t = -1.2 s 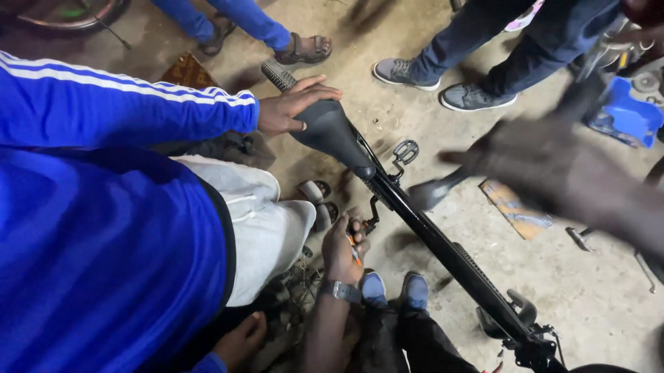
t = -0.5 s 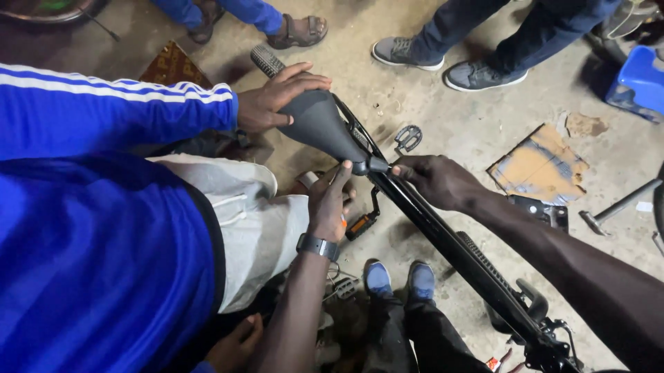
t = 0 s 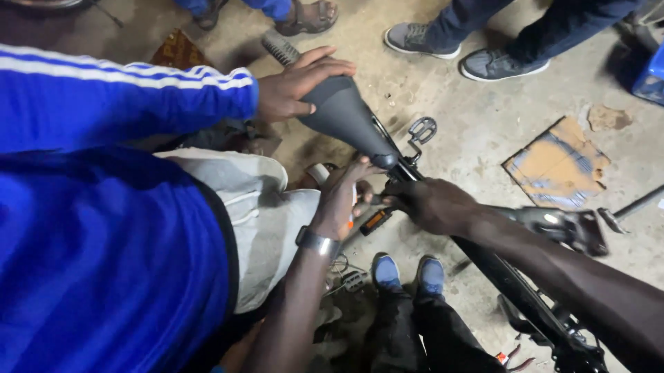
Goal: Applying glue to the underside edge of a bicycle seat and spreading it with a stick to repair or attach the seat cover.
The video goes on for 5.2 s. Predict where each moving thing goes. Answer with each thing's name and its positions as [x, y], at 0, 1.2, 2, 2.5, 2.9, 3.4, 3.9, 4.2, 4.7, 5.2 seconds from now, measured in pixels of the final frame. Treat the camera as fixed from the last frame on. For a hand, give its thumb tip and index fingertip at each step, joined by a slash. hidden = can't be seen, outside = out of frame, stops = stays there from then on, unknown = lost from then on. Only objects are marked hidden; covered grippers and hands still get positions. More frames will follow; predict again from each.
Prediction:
long black metal bike part with rounded tip: [503, 217] [538, 156] [538, 155] [539, 158] [530, 204] [514, 240] [477, 286] [413, 286] [371, 289] [374, 285]
left hand: [370, 162]/[382, 161] [383, 162]/[381, 171] [382, 163]/[380, 175] [381, 164]/[380, 174] [381, 169]/[380, 172] [372, 158]/[377, 169] [360, 156]/[373, 159] [359, 158]/[366, 170] [361, 154]/[370, 167] [363, 159]/[370, 162]
right hand: [390, 203]/[382, 196] [423, 157]/[406, 158] [420, 152]/[406, 155] [417, 152]/[405, 157] [420, 164]/[403, 157] [416, 168]/[407, 175] [404, 202]/[398, 196] [377, 199]/[384, 196] [376, 190]/[376, 193] [375, 187]/[377, 190]

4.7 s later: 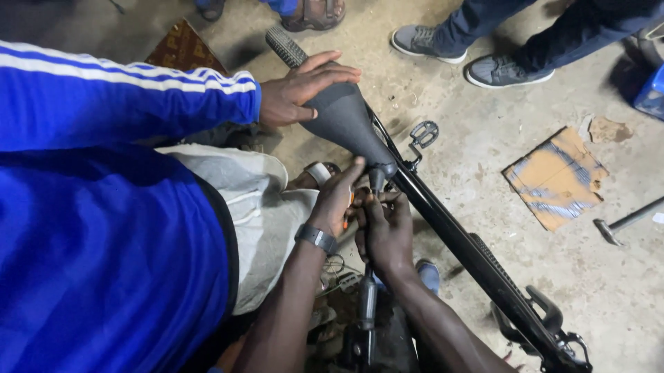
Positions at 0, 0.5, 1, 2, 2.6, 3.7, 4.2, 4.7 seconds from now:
long black metal bike part with rounded tip: [367, 295] [371, 291] [363, 287] [335, 282] [335, 278] [409, 280] [397, 249] [416, 300]
small orange and white glue tube: [348, 210] [345, 208] [351, 229] hidden hidden [353, 218] [367, 229] hidden
left hand: [362, 159]/[371, 172] [364, 164]/[371, 167] [386, 187]/[386, 181] [371, 162]/[370, 172] [313, 43]/[315, 61] [395, 161]/[383, 167] [387, 165]/[382, 172] [388, 179]/[380, 187]
right hand: [376, 196]/[376, 199] [376, 194]/[377, 196] [398, 207]/[396, 208] [363, 188]/[364, 187] [367, 185]/[370, 185] [394, 179]/[387, 176] [398, 167]/[404, 172] [410, 227]/[410, 231]

